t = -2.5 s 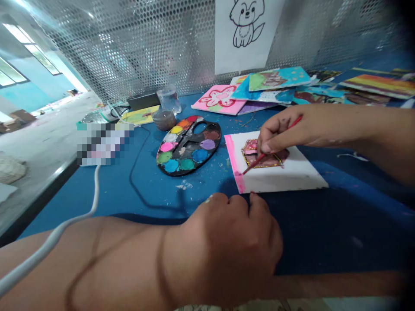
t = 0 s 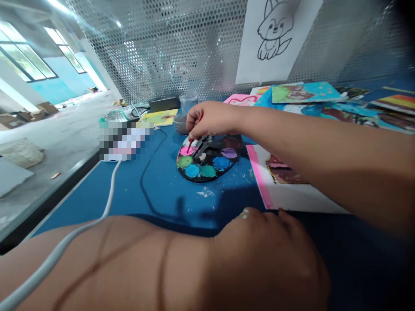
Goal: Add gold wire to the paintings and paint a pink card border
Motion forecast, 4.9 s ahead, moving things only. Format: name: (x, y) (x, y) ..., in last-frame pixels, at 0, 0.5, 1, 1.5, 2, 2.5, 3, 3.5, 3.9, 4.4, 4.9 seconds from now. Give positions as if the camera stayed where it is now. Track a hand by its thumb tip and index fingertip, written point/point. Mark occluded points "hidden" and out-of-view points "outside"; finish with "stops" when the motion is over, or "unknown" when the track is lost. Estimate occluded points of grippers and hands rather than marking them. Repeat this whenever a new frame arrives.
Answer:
red paintbrush: (195, 130) (194, 128) (191, 129) (193, 133) (188, 127) (190, 129) (292, 106) (293, 134) (289, 138) (292, 140) (293, 146)
left hand: (296, 266)/(286, 246) (300, 267)/(296, 249) (294, 268)/(296, 250) (295, 274)/(294, 248) (298, 273)/(296, 250) (297, 272)/(295, 248) (305, 265)/(295, 246) (302, 261)/(291, 240) (308, 264)/(296, 238) (301, 268)/(290, 243) (297, 265)/(291, 243)
right hand: (192, 140)/(190, 137) (191, 133)/(190, 132) (188, 133)/(187, 130) (196, 144)/(191, 140) (186, 138)/(188, 131) (183, 139)/(192, 131) (274, 109)/(289, 108) (290, 132)/(300, 130) (286, 137)/(295, 136) (285, 139)/(293, 137) (288, 143)/(297, 145)

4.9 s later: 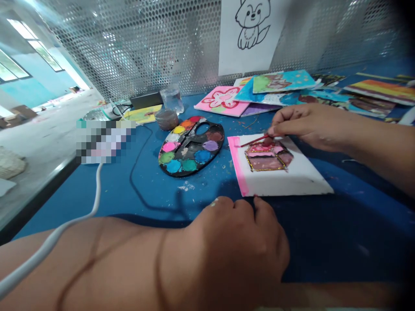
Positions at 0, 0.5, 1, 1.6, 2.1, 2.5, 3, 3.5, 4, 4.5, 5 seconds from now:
red paintbrush: (271, 135) (274, 144) (276, 136) (278, 126) (287, 151) (262, 138) (256, 147) (255, 145) (252, 145) (243, 137) (243, 135)
left hand: (270, 245)/(267, 226) (272, 246)/(267, 224) (275, 246)/(267, 226) (275, 247)/(266, 227) (274, 244)/(264, 224) (272, 245)/(264, 225) (273, 246)/(263, 227) (273, 241)/(265, 228) (267, 235)/(263, 222) (273, 238)/(265, 224) (273, 240)/(264, 221)
right hand: (266, 132)/(273, 134) (271, 142)/(279, 144) unknown

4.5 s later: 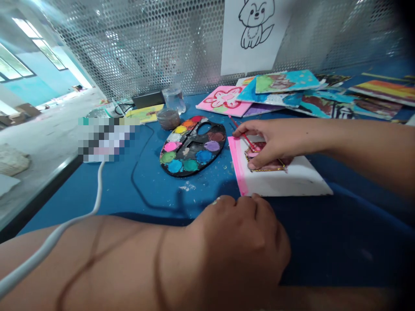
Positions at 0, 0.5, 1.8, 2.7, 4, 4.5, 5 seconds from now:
red paintbrush: (245, 137) (245, 135) hidden (210, 68) (168, 101) (169, 99) (171, 103)

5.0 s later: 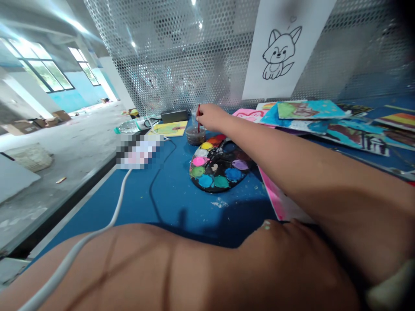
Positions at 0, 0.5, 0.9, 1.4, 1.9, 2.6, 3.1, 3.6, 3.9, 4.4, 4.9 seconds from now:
red paintbrush: (198, 120) (198, 121) (202, 106) (212, 123) (215, 129) (217, 131) (216, 138) (216, 129) (211, 131) (210, 141) (204, 141)
left hand: (328, 274)/(301, 248) (328, 273)/(301, 254) (325, 275)/(301, 252) (322, 280)/(307, 247) (321, 280)/(307, 247) (321, 277)/(306, 249) (326, 274)/(309, 248) (337, 277)/(311, 250) (335, 279)/(313, 251) (328, 276)/(310, 250) (329, 278)/(311, 253)
right hand: (200, 120)/(195, 123) (199, 120)/(194, 122) (201, 104)/(196, 107) (214, 128)/(204, 128) (219, 130)/(206, 127) (222, 128)/(210, 130) (219, 133)/(208, 134) (220, 131)/(210, 133) (219, 128)/(211, 129) (216, 136)/(213, 139) (207, 136)/(195, 136)

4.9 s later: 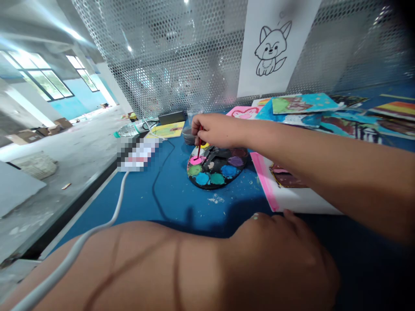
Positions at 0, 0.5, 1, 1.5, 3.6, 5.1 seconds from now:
red paintbrush: (200, 141) (192, 143) (200, 142) (193, 144) (201, 143) (287, 138)
left hand: (319, 264)/(304, 242) (318, 263)/(303, 241) (321, 265)/(304, 241) (318, 265)/(301, 242) (318, 273)/(300, 243) (316, 269)/(298, 241)
right hand: (202, 136)/(191, 137) (188, 136)/(186, 140) (197, 133)/(194, 136) (185, 135)/(187, 140) (195, 134)/(197, 134) (283, 134)/(296, 129)

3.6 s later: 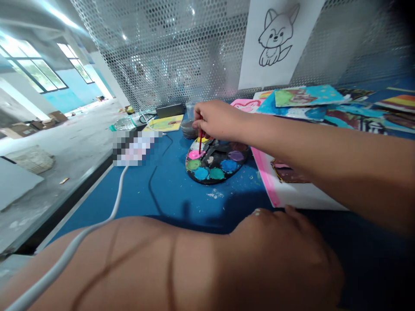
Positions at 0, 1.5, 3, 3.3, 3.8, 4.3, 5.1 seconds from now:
red paintbrush: (200, 136) (289, 132) (299, 134) (312, 132) (334, 132) (295, 131) (297, 135)
right hand: (194, 127)/(196, 127) (286, 127)/(300, 122) (302, 135)/(311, 128) (313, 133)/(321, 129) (336, 135)/(348, 126) (292, 127)/(299, 133) (293, 132)/(301, 139)

